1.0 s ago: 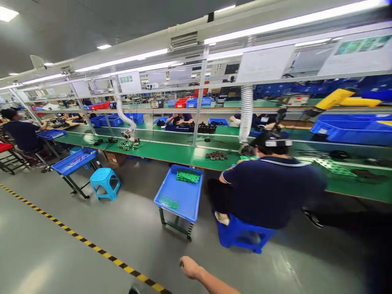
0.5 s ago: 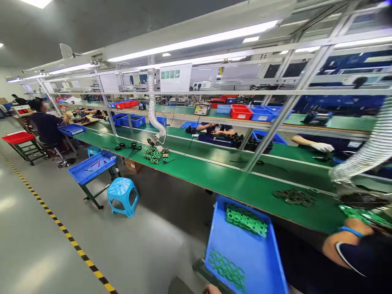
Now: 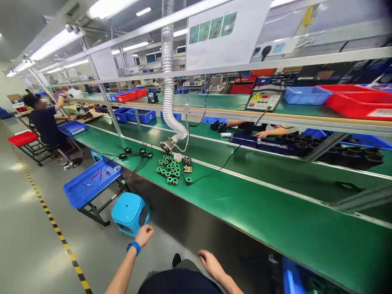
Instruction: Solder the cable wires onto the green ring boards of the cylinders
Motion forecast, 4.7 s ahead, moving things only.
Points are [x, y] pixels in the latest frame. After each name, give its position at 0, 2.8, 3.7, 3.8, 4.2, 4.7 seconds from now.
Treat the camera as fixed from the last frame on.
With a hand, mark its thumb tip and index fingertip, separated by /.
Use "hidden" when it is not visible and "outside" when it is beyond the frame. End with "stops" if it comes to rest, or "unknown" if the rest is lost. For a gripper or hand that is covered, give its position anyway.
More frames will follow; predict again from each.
black circuit box with cables: hidden [139, 139] [133, 143] stops
bunch of black circuit boxes with cables: hidden [136, 141] [132, 146] [130, 146] stops
left hand: [154, 228]/[152, 230] [133, 137]/[133, 137] [124, 143]/[125, 144] [124, 143]/[124, 144] [141, 137]/[143, 135] [153, 137]/[153, 134]
right hand: [201, 257]/[198, 258] [148, 163]/[148, 157] [137, 145]/[140, 147] [137, 147]/[140, 149] [136, 152]/[138, 153] [161, 161]/[164, 157]

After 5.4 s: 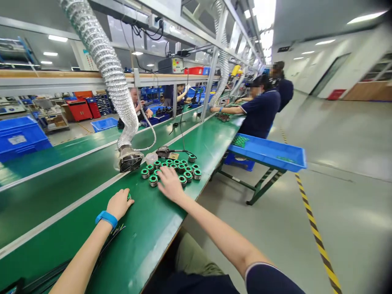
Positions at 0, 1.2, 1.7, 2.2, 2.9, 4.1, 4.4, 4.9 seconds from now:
soldering iron: [175, 151] [175, 151] [168, 167] [158, 192] [151, 200] [155, 202] [158, 198] [172, 198]
metal cylinder with green ring board: [128, 198] [142, 195] [142, 195] [142, 195] [142, 202] [147, 205] stops
black circuit box with cables: outside outside outside outside outside [91, 231] [94, 229] [96, 228]
right hand: [160, 183]/[159, 173] [174, 144]/[173, 145] unknown

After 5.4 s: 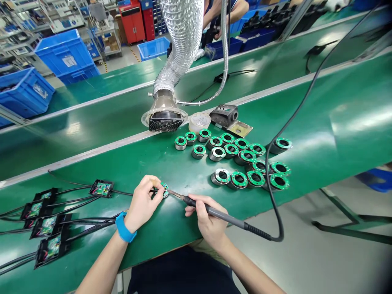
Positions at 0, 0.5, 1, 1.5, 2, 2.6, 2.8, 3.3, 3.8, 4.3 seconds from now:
soldering iron: [207, 209] [205, 212] [208, 207] [207, 209] [210, 208] [207, 207] [208, 206] [212, 191] [193, 159] [189, 178]
metal cylinder with green ring board: [162, 191] [163, 190] [164, 190] [163, 190] [163, 190] [163, 190] [163, 190] [163, 190] [162, 190] [121, 135]
metal cylinder with green ring board: [198, 151] [198, 151] [198, 151] [198, 151] [198, 151] [198, 151] [198, 151] [198, 151] [189, 165] [180, 179]
left hand: [163, 188]/[162, 192] [163, 188]/[162, 192] [163, 189]/[162, 193] [163, 189]/[164, 193] [164, 188]/[163, 193] [163, 188]/[163, 193] [163, 187]/[163, 193] [163, 187]/[164, 194] [161, 188]/[162, 191] [124, 139]/[120, 135]
right hand: [196, 199]/[188, 197] [195, 203]/[187, 201] [199, 197]/[190, 194] [195, 198]/[188, 196] [198, 198]/[190, 194] [192, 197]/[185, 193] [194, 195]/[185, 193] [201, 180]/[194, 172] [189, 164]/[184, 153] [179, 183]/[179, 171]

